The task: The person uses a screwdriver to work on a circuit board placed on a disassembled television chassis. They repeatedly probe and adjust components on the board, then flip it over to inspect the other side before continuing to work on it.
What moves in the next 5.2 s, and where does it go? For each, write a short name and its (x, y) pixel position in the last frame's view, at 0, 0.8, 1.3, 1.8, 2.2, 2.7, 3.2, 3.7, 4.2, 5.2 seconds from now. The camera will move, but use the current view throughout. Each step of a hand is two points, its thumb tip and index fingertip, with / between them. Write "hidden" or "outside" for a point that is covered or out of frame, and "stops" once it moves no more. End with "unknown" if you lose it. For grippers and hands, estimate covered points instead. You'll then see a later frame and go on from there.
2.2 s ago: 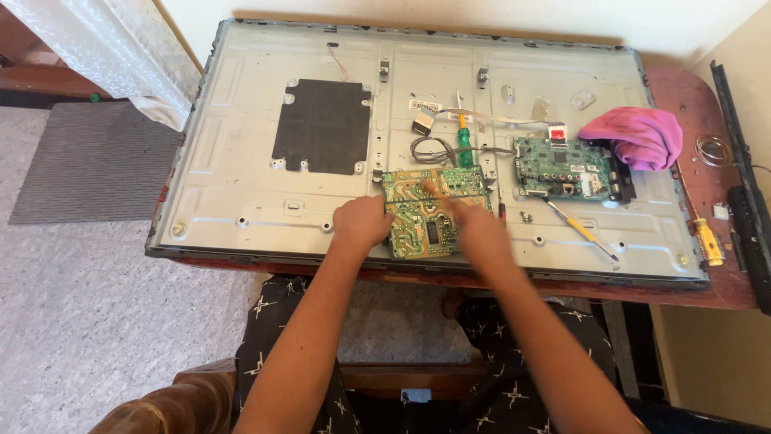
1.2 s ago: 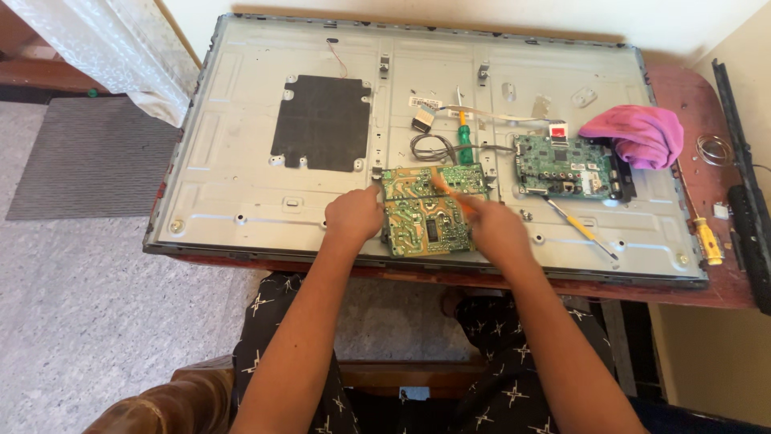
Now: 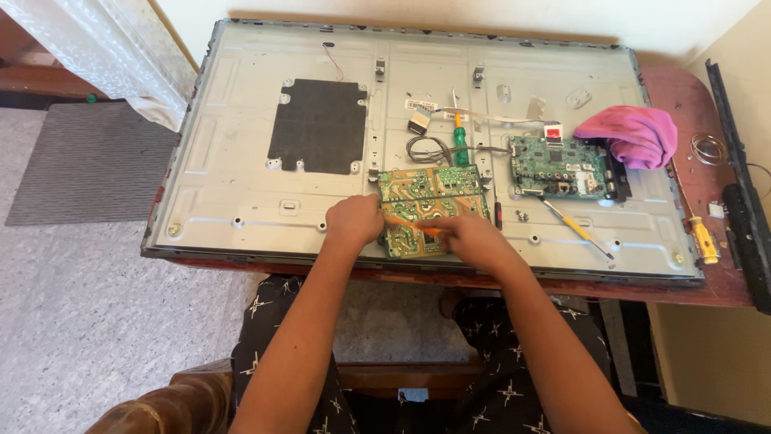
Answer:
orange toothbrush: (422, 228) (458, 206) (458, 206) (458, 206) (425, 228) (443, 222) (463, 219) (468, 228) (475, 211) (465, 232)
right hand: (446, 236)/(420, 222) (471, 216)/(451, 196) (468, 218)/(451, 203) (468, 216)/(451, 197) (455, 237)/(424, 219) (467, 234)/(439, 217) (484, 234)/(458, 218) (489, 239)/(463, 223) (496, 225)/(472, 208) (490, 237)/(462, 226)

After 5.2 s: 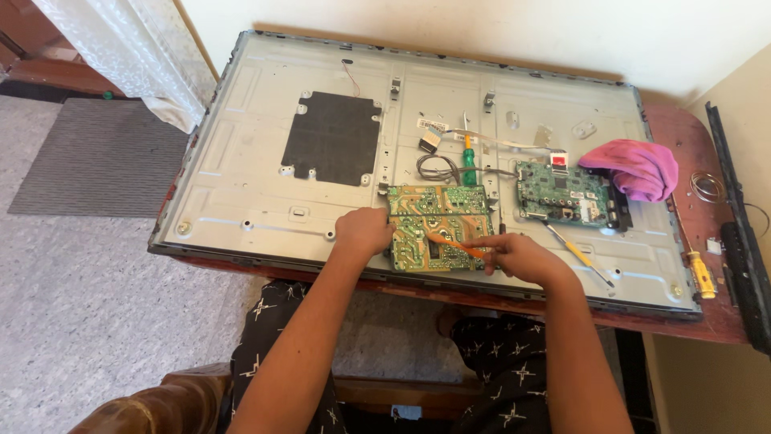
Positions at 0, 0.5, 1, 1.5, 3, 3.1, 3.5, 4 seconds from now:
orange toothbrush: (470, 250) (471, 262) (478, 265) (494, 258) (492, 230) (468, 239) (516, 235) (523, 228)
left hand: (394, 228)/(382, 226) (393, 230)/(382, 225) (393, 239)/(382, 226) stops
right hand: (494, 257)/(467, 243) (501, 270)/(471, 257) (516, 272)/(479, 258) (515, 263)/(491, 251) (507, 239)/(485, 222) (487, 249)/(466, 232) (527, 247)/(513, 229) (542, 246)/(524, 226)

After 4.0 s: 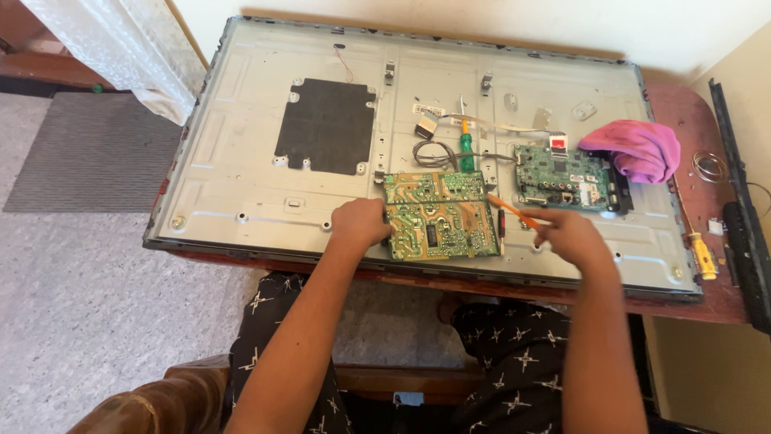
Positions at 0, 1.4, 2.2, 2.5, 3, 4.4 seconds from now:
green and brown power supply circuit board: (440, 216) (441, 216) (442, 215) (442, 216) (453, 217) (399, 178)
orange toothbrush: (523, 217) (466, 201) stops
left hand: (391, 233)/(379, 221) (397, 236)/(386, 226) (400, 226)/(389, 224) (401, 226)/(387, 224) (405, 225)/(390, 225) (340, 155)/(339, 160)
right hand: (542, 234)/(524, 214) (475, 205)/(481, 193) (471, 210)/(480, 193) (480, 215)/(494, 189) (491, 214)/(512, 185) (438, 204)/(453, 173)

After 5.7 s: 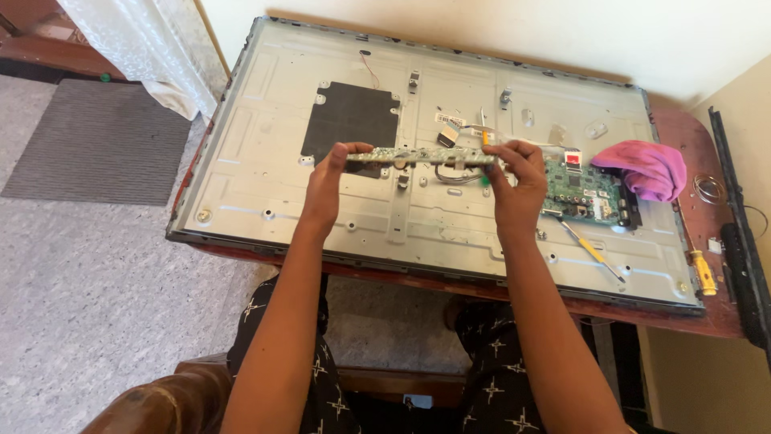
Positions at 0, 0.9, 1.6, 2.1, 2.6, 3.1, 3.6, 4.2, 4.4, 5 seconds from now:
green and brown power supply circuit board: (419, 158) (410, 165) (350, 128) (352, 131) (355, 127) (356, 124) (362, 126) (340, 124) (333, 118) (340, 114)
left hand: (339, 146)/(369, 150) (357, 162)/(347, 161) (332, 157)/(334, 161) (329, 148)/(329, 156) (335, 147)/(332, 151) (350, 131)/(324, 150) (340, 134)/(344, 144) (297, 157)/(290, 145) (303, 165)/(287, 136) (307, 185)/(287, 149)
right hand: (483, 164)/(487, 149) (476, 150)/(475, 138) (454, 173)/(470, 145) (429, 190)/(441, 163) (431, 191)/(442, 164) (416, 197)/(425, 167) (393, 198)/(401, 161) (365, 160)/(364, 125) (366, 160)/(365, 131) (317, 161)/(321, 136)

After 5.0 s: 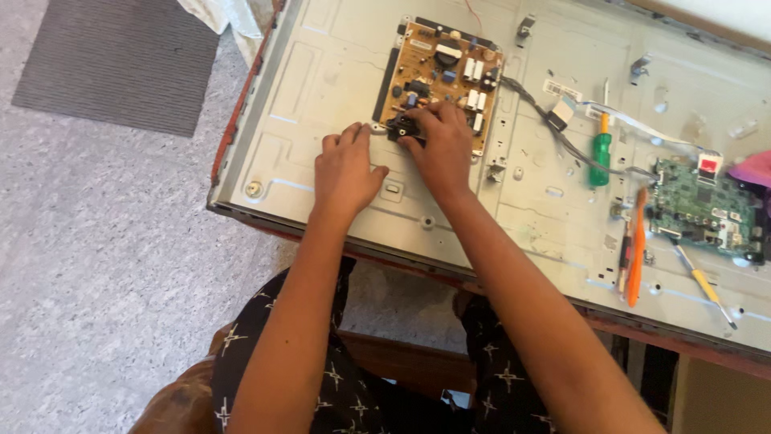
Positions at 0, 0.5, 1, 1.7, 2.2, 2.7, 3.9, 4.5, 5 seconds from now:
left hand: (385, 172)/(365, 123) (385, 172)/(368, 125) (383, 168)/(369, 118) (394, 149)/(387, 110) (396, 141)/(394, 110) (392, 136)/(391, 106) stops
right hand: (402, 144)/(413, 113) (398, 141)/(410, 115) (444, 128)/(447, 103) (443, 156)/(455, 123) (444, 154)/(456, 122) (444, 147)/(457, 116) (443, 151)/(451, 120) stops

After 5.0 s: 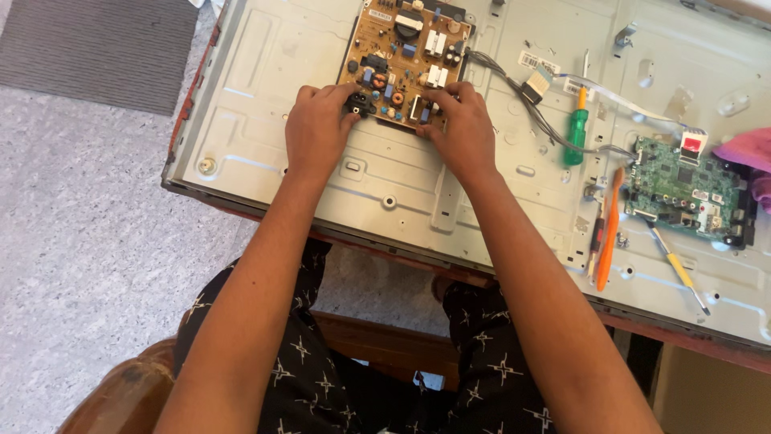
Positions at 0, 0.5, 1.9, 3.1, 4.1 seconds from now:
green and brown power supply circuit board: (405, 65) (406, 69) (422, 71) stops
left hand: (356, 120)/(356, 87) (347, 118)/(352, 85) (449, 181)/(445, 121) (540, 240)/(554, 208) (539, 227)/(545, 194)
right hand: (420, 134)/(426, 97) (476, 113)/(473, 84) (603, 170)/(617, 130) (631, 223)/(637, 215) (628, 228)/(635, 216)

